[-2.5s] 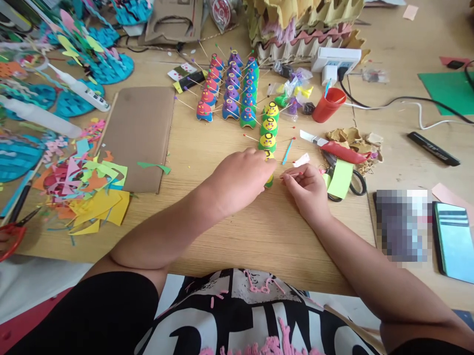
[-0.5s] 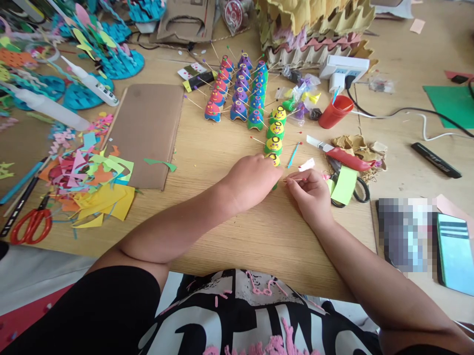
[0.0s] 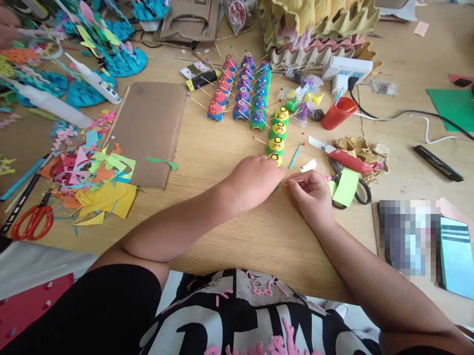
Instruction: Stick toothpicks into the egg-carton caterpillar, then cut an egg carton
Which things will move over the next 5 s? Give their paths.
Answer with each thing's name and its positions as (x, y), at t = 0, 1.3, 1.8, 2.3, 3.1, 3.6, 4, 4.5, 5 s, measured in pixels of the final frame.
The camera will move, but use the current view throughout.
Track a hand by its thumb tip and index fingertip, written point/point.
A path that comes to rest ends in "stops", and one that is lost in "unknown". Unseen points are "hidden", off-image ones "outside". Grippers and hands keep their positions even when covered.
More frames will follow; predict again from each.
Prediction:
wooden toothpick: (293, 179) hidden hidden (320, 218) (295, 182) (294, 183) stops

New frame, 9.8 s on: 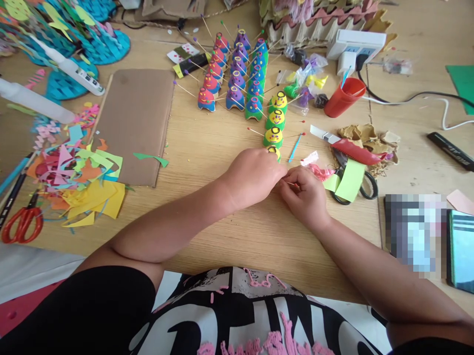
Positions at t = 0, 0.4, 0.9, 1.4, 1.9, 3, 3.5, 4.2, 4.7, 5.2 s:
right hand: (283, 181)/(287, 189) (282, 181)/(287, 187) (284, 177)/(287, 182) stops

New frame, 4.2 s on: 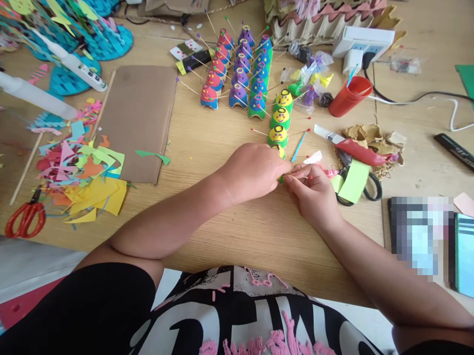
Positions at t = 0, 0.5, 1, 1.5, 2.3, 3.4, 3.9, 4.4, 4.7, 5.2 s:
wooden toothpick: (295, 177) (295, 179) (294, 180) (294, 181) (292, 178) hidden hidden (254, 170) stops
left hand: (275, 174)/(276, 172) (275, 173)/(275, 173) (275, 174)/(274, 175) (276, 175)/(275, 176) (272, 174)/(272, 173) (272, 174)/(270, 178) (258, 156)/(256, 158) (239, 173)/(239, 169) (248, 144)/(239, 143) (283, 227)/(293, 228)
right hand: (285, 177)/(294, 180) (285, 176)/(294, 182) (283, 176)/(293, 182) (283, 178)/(290, 184) (281, 178)/(287, 177) (290, 181)/(298, 174) (295, 180)/(302, 169) (289, 180)/(292, 169) (293, 182)/(299, 168) (299, 188)/(298, 174)

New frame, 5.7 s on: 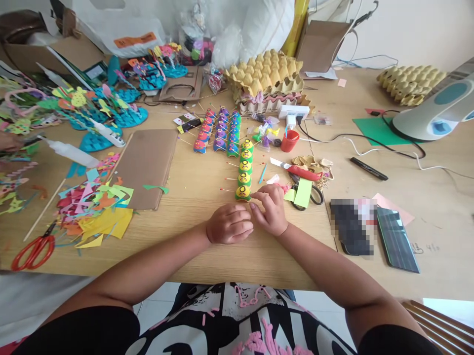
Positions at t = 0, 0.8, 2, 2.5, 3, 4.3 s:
left hand: (248, 228)/(250, 229) (226, 185)/(225, 180) (228, 188)/(226, 191) (228, 188)/(225, 192) (220, 182)/(218, 185) (217, 174)/(216, 176)
right hand: (252, 203)/(248, 197) (261, 189)/(261, 181) (257, 193)/(257, 194) (257, 192)/(257, 194) (257, 194)/(257, 186) (245, 127)/(251, 121)

